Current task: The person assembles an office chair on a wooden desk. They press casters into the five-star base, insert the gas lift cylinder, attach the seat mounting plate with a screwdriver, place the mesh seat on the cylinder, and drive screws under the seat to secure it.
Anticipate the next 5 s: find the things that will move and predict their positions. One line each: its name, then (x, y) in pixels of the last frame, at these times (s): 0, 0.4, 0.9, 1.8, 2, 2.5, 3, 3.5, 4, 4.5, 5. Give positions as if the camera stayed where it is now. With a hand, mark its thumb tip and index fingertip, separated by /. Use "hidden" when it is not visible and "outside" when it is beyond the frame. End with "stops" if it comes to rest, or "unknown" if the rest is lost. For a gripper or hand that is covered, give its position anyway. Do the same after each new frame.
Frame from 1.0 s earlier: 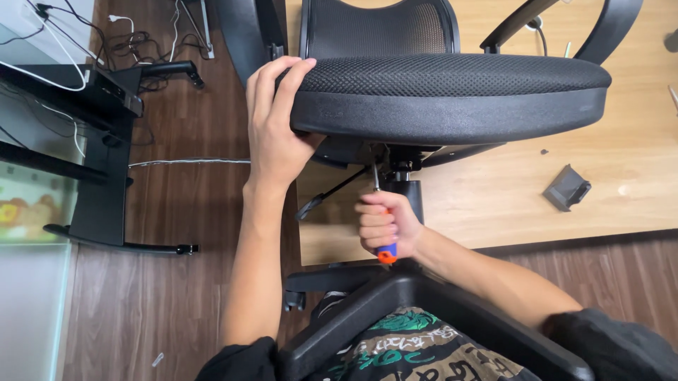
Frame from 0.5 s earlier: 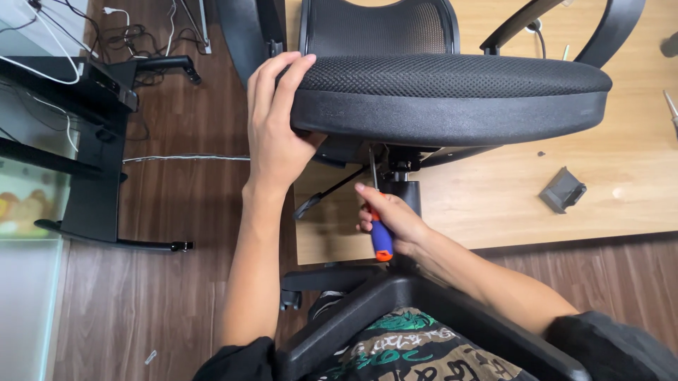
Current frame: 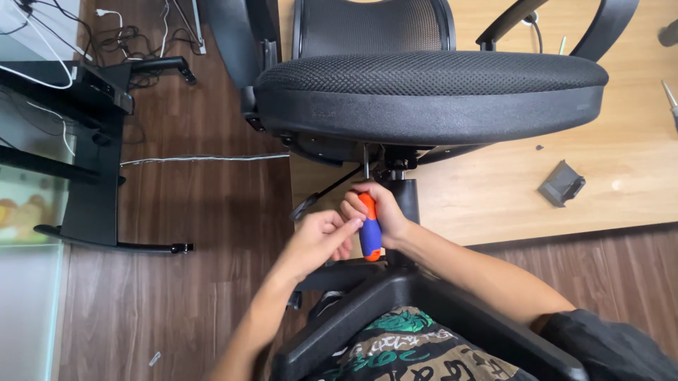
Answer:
orange and blue screwdriver: (368, 206) (366, 210) (374, 211) (375, 216) (386, 212) (385, 214) (372, 211) (371, 209) (373, 207) (377, 213) (380, 216)
left hand: (356, 222)/(351, 237) (374, 246)/(376, 247) (371, 245)/(388, 247) (383, 230)/(393, 235) (383, 243)/(402, 235) (390, 247)/(408, 235) (393, 242)/(370, 224) (388, 253)/(381, 228) (360, 243)/(383, 237) (371, 238)/(370, 245) (387, 260)/(393, 260)
right hand: (357, 185)/(370, 209) (357, 175)/(352, 198) (370, 185)/(360, 193) (362, 193)/(368, 211) (379, 191)/(370, 192) (370, 194)/(375, 217) (362, 200)/(351, 201) (376, 185)/(368, 199) (385, 190)/(367, 192) (367, 188)/(379, 203) (359, 189)/(364, 203)

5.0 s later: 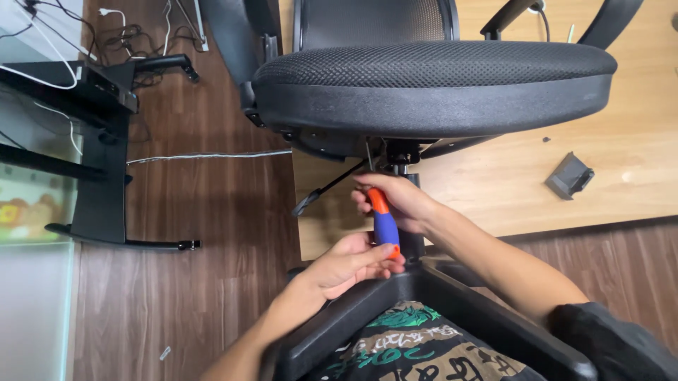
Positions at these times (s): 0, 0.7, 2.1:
left hand: (388, 247)/(394, 246) (390, 242)/(379, 232) (369, 238)/(390, 234)

